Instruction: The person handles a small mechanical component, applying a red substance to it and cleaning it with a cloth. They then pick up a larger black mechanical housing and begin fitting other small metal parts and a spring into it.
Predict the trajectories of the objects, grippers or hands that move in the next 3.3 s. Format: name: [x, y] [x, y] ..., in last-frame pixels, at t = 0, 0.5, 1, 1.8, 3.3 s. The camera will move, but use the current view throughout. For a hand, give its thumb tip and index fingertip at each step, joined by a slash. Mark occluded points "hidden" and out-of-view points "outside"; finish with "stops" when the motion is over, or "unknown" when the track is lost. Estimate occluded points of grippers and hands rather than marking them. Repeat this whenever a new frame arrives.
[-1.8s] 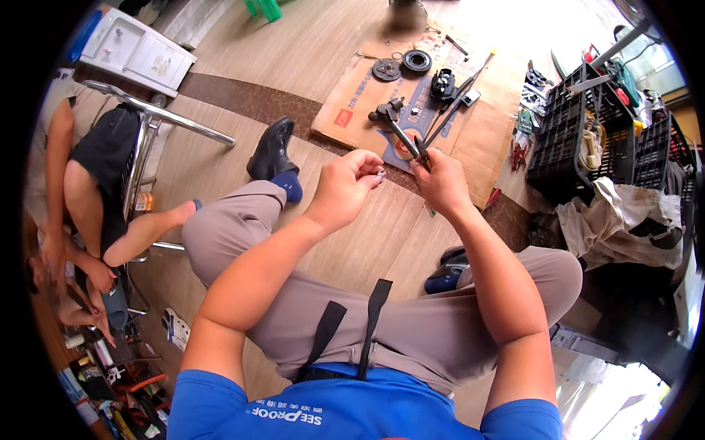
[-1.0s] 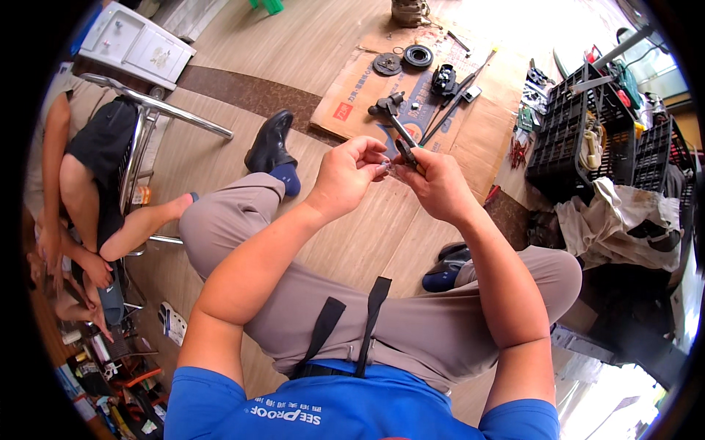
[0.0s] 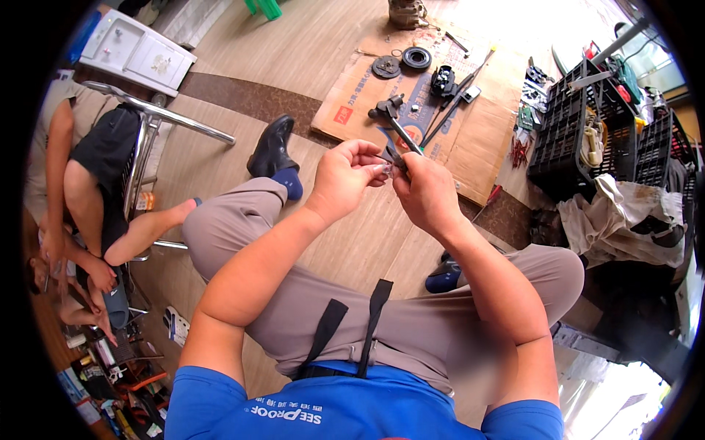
yellow and red handled pliers: [400, 164] [400, 162] [420, 151] [398, 162] [396, 170]
left hand: [380, 164]/[380, 151] [383, 166]/[389, 163] [374, 157]/[378, 156] [379, 165]/[384, 164] [378, 171]/[382, 169]
right hand: [396, 173]/[406, 174] [395, 172]/[406, 172] [409, 159]/[413, 160] [392, 172]/[400, 175] [395, 175]/[404, 176]

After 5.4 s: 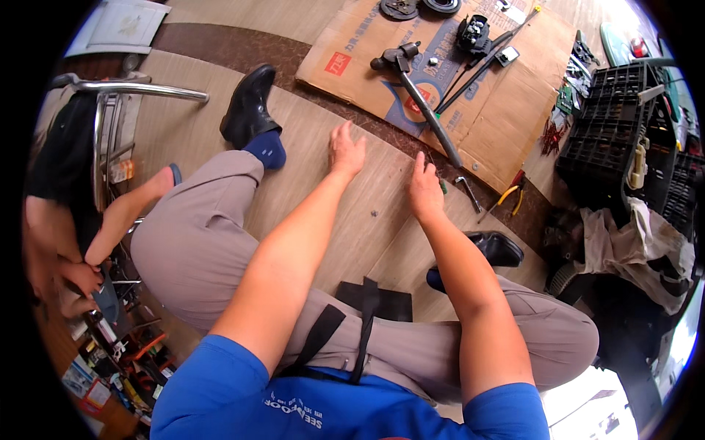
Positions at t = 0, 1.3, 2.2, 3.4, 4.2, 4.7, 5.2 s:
bunch of thin red copper wire: hidden hidden [464, 178] [426, 107] [361, 103] [382, 45] [403, 104]
left hand: [356, 136]/[344, 124] [378, 96]/[357, 104] [574, 17]/[493, 91] [512, 151]/[512, 136] outside [370, 57]/[379, 42] [404, 67]/[424, 65]
right hand: [416, 178]/[423, 154] [429, 191]/[428, 174] outside [489, 87]/[474, 69] [453, 103]/[428, 64] [381, 115]/[377, 67] [411, 92]/[398, 63]

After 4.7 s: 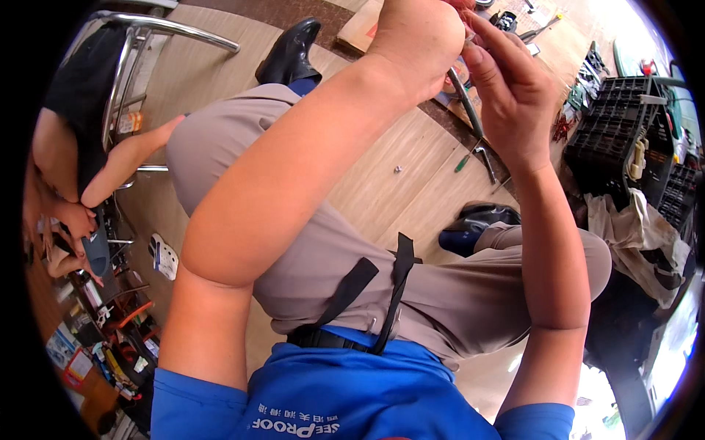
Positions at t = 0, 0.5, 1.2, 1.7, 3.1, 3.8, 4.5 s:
bunch of thin red copper wire: [463, 5] [474, 49] hidden hidden hidden hidden hidden
left hand: [452, 12]/[461, 3] [481, 22]/[497, 24] outside [450, 3]/[475, 11] unknown
right hand: [469, 45]/[468, 15] [478, 43]/[473, 20] outside outside [436, 119]/[441, 117] [428, 137]/[431, 135] [440, 105]/[447, 108]

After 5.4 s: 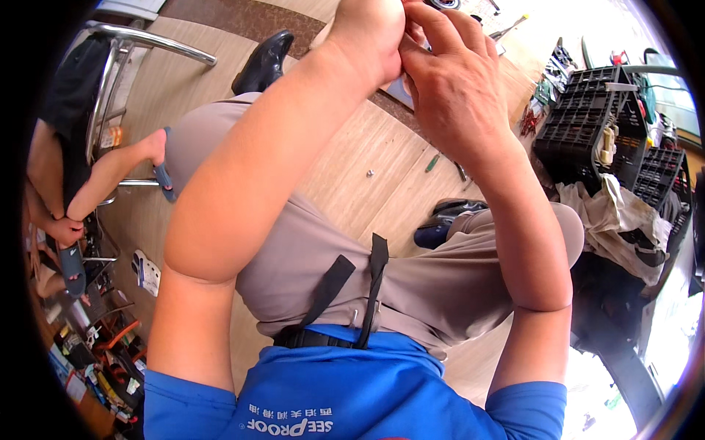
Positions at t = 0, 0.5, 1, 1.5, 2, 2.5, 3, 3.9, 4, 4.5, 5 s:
bunch of thin red copper wire: hidden hidden [440, 18] hidden hidden hidden hidden hidden hidden hidden outside
right hand: [408, 56]/[399, 29] [499, 3]/outside outside outside outside outside [389, 98]/[392, 97] [390, 93]/[389, 92] [389, 80]/[389, 79] [444, 13]/outside [437, 36]/outside

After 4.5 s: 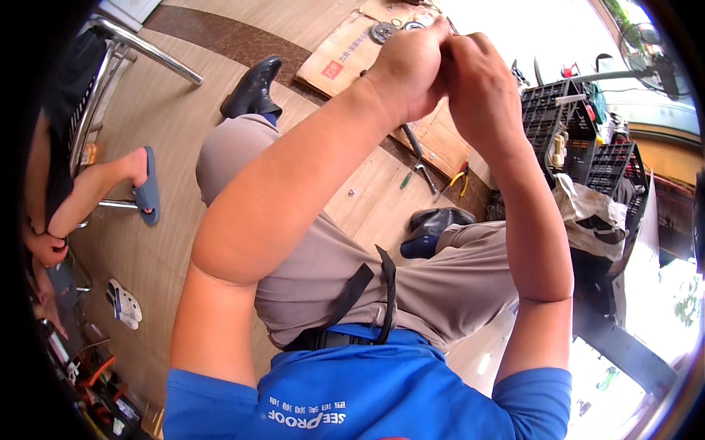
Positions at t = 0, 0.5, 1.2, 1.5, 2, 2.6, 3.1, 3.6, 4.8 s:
bunch of thin red copper wire: hidden [446, 39] [443, 80] [454, 78] [472, 75] [456, 83] [445, 89] hidden hidden
left hand: [444, 24]/[465, 33] [437, 37]/[453, 29] [439, 61]/[463, 58] [447, 48]/[483, 60] [376, 32]/[415, 48] [433, 60]/[453, 55] [433, 82]/[454, 73] [428, 23]/[448, 23] [394, 2]/[438, 27]
right hand: [448, 65]/[450, 50] [444, 83]/[431, 52] [446, 88]/[446, 74] [460, 76]/[456, 70] [477, 71]/[469, 72] [449, 83]/[448, 53] [484, 61]/[449, 50] [428, 65]/[454, 19] [375, 153]/[385, 25]

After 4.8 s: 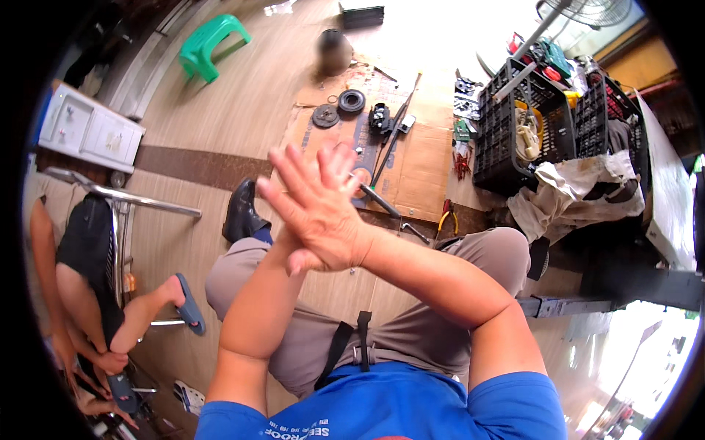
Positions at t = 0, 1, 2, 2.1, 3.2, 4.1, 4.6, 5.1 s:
left hand: [271, 142]/[326, 127] [274, 143]/[329, 118] [297, 157]/[336, 131] [300, 163]/[336, 135] [299, 161]/[348, 132] [274, 160]/[339, 144] [302, 154]/[348, 159] [284, 149]/[299, 137]
right hand: [284, 280]/[261, 181] [304, 240]/[301, 144] [300, 255]/[288, 154] [296, 265]/[281, 158] [306, 223]/[309, 130] [340, 209]/[327, 199] [334, 194]/[323, 178] [369, 191]/[372, 189]

